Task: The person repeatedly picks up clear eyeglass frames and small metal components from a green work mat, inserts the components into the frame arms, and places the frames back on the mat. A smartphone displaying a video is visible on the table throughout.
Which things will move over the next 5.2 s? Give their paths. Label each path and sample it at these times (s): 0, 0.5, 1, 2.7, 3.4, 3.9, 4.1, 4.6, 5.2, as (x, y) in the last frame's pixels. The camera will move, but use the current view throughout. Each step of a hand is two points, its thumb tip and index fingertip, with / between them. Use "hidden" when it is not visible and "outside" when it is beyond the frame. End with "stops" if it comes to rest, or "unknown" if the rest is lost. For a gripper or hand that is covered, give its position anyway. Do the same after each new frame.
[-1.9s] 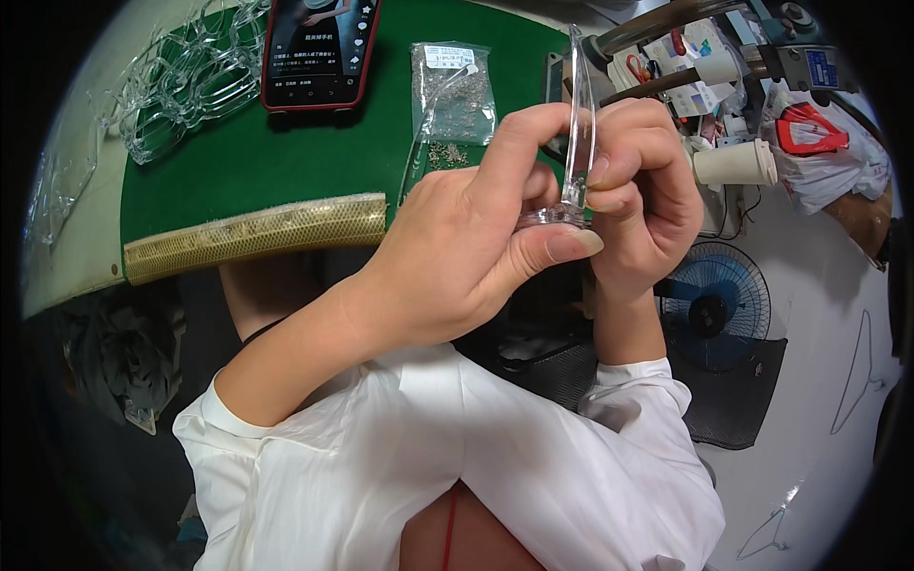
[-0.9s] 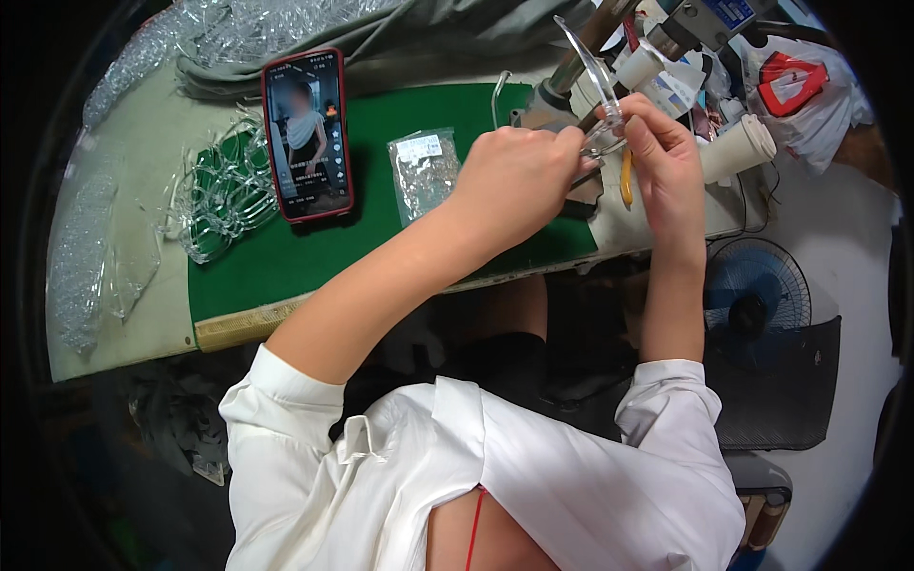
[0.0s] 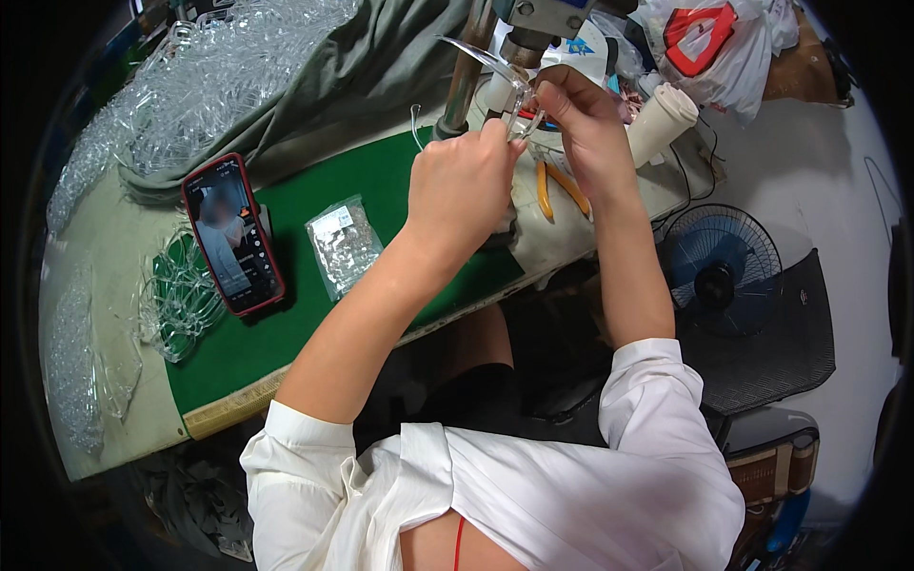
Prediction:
clear eyeglass frame: (517, 120) (514, 110) (492, 115) hidden hidden hidden hidden hidden hidden
clear eyeglass frame: hidden hidden hidden hidden (214, 313) (376, 337) (403, 337) stops
left hand: (521, 144)/(490, 156) (522, 133)/(494, 149) (483, 154)/(461, 161) unknown

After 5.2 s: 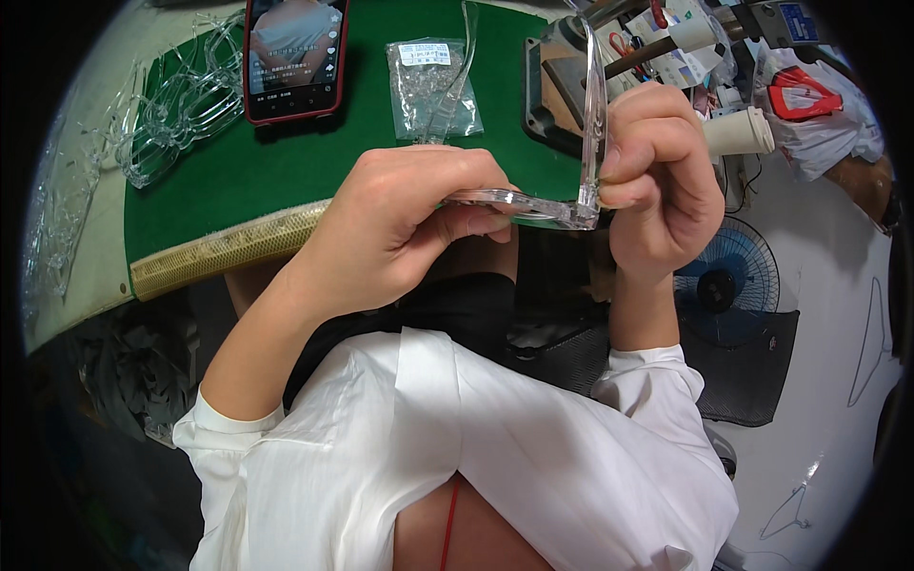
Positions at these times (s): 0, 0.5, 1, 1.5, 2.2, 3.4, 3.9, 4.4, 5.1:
clear eyeglass frame: (523, 206) (530, 195) (625, 79) (661, 42) (635, 41) (237, 261) (247, 248) (256, 246) (263, 249)
left hand: (478, 219)/(503, 207) (487, 214)/(512, 202) (594, 97)/(613, 87) (649, 64)/(649, 59) (651, 58)/(664, 36) (224, 279)/(242, 101) (197, 280)/(248, 91) (204, 290)/(230, 89) (208, 306)/(243, 86)
right hand: (589, 193)/(603, 156) (598, 195)/(614, 160) (717, 115)/(703, 102) (814, 119)/(812, 114) unknown

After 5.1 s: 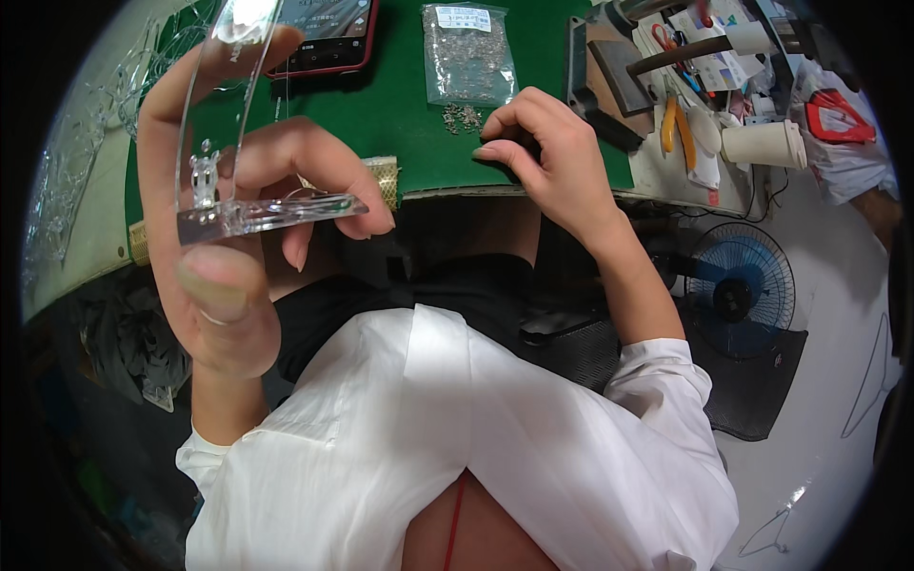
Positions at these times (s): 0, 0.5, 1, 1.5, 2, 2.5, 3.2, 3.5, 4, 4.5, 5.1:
clear eyeglass frame: (266, 213) (357, 232) (422, 190) (501, 191) (536, 216) (539, 211) (534, 202) (537, 199) (536, 193) (549, 186) (636, 84)
left hand: (174, 296)/(262, 27) (364, 316)/(304, 20) (473, 245)/(397, 7) (539, 226)/(521, 75) (564, 248)/(568, 105) (559, 240)/(569, 103) (566, 229)/(560, 98) (573, 229)/(564, 109) (559, 221)/(567, 102) (586, 215)/(575, 99) (662, 116)/(651, 48)
right hand: (490, 146)/(503, 138) (509, 145)/(521, 140) (506, 146)/(521, 141) (547, 123)/(556, 123) (565, 184)/(599, 151) (570, 186)/(603, 151) (569, 170)/(600, 142) (573, 179)/(601, 143) (569, 174)/(598, 140) (574, 148)/(629, 117) (659, 88)/(643, 63)

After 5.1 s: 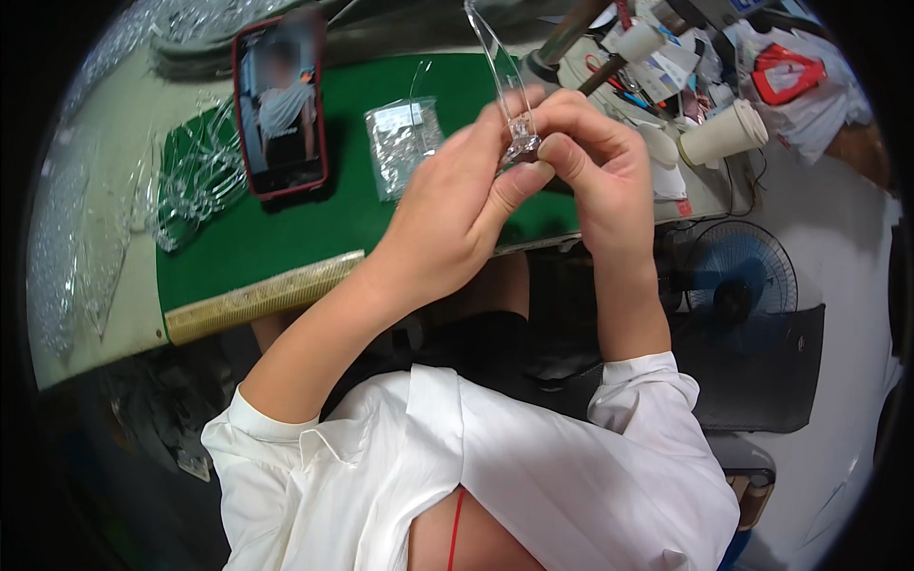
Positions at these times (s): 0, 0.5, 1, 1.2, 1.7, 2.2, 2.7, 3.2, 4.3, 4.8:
clear eyeglass frame: (517, 147) (630, 82) (637, 74) (642, 69) (595, 123) (557, 175) (533, 176) (265, 276) hidden hidden
left hand: (544, 167)/(529, 105) (619, 112)/(592, 112) (630, 95)/(604, 97) (630, 95)/(608, 98) (574, 143)/(562, 138) (519, 181)/(503, 181) (476, 177)/(480, 176) (259, 281)/(266, 256) unknown
right hand: (535, 143)/(520, 125) (664, 60)/(647, 59) unknown

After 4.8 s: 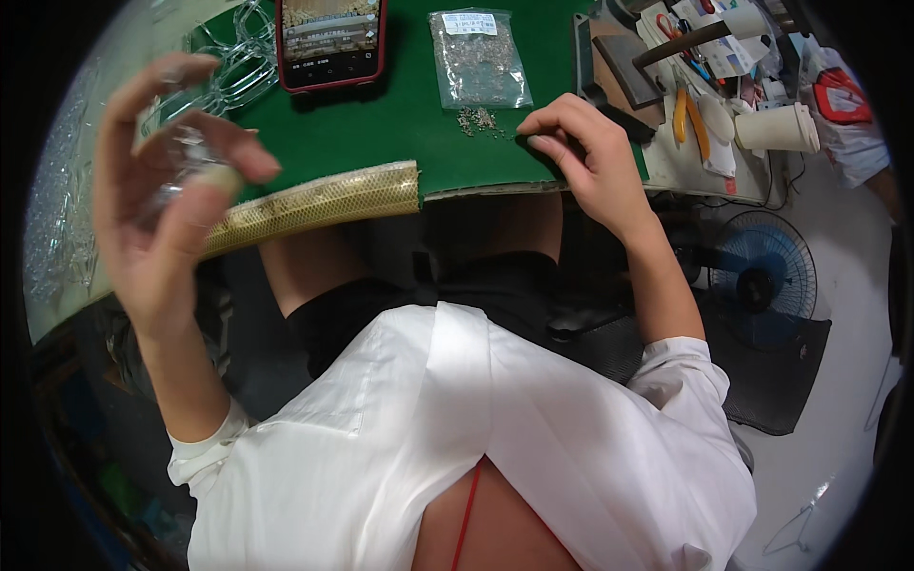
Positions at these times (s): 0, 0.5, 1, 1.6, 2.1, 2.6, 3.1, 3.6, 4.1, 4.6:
clear eyeglass frame: (183, 164) (286, 185) (287, 184) (476, 208) (545, 187) (547, 189) (547, 180) (549, 180) (625, 88) (724, 54)
left hand: (215, 190)/(209, 53) (335, 189)/(285, 53) (335, 186)/(275, 56) (514, 242)/(514, 63) (573, 222)/(584, 88) (571, 226)/(581, 89) (584, 227)/(587, 91) (569, 214)/(580, 78) (634, 116)/(646, 18) (696, 73)/(707, 64)
right hand: (541, 141)/(533, 131) (508, 121)/(526, 118) (511, 137)/(521, 132) (583, 102)/(584, 108) (597, 167)/(627, 140) (598, 167)/(625, 140) (603, 165)/(623, 140) (622, 163)/(645, 132) (695, 98)/(654, 55) (770, 58)/(743, 33)

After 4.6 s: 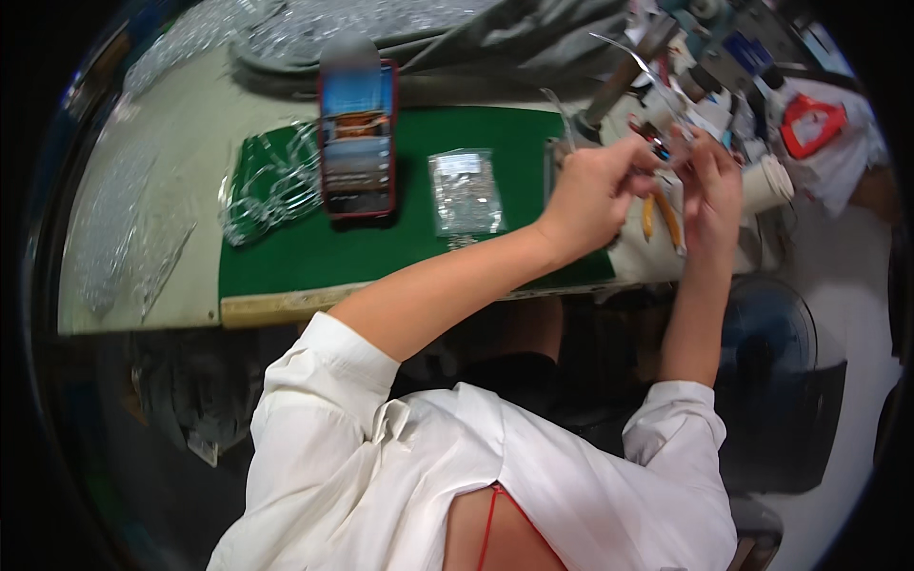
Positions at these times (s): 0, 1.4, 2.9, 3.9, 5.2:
clear eyeglass frame: (660, 150) (615, 132) (291, 300) (453, 283) (496, 286)
left hand: (637, 176)/(645, 165) (605, 156)/(643, 100) (301, 323)/(284, 208) (468, 297)/(466, 208) (515, 306)/(511, 221)
right hand: (700, 137)/(678, 121) (837, 130)/(833, 95) (494, 266)/(501, 258) (506, 233)/(521, 226) (502, 270)/(521, 239)

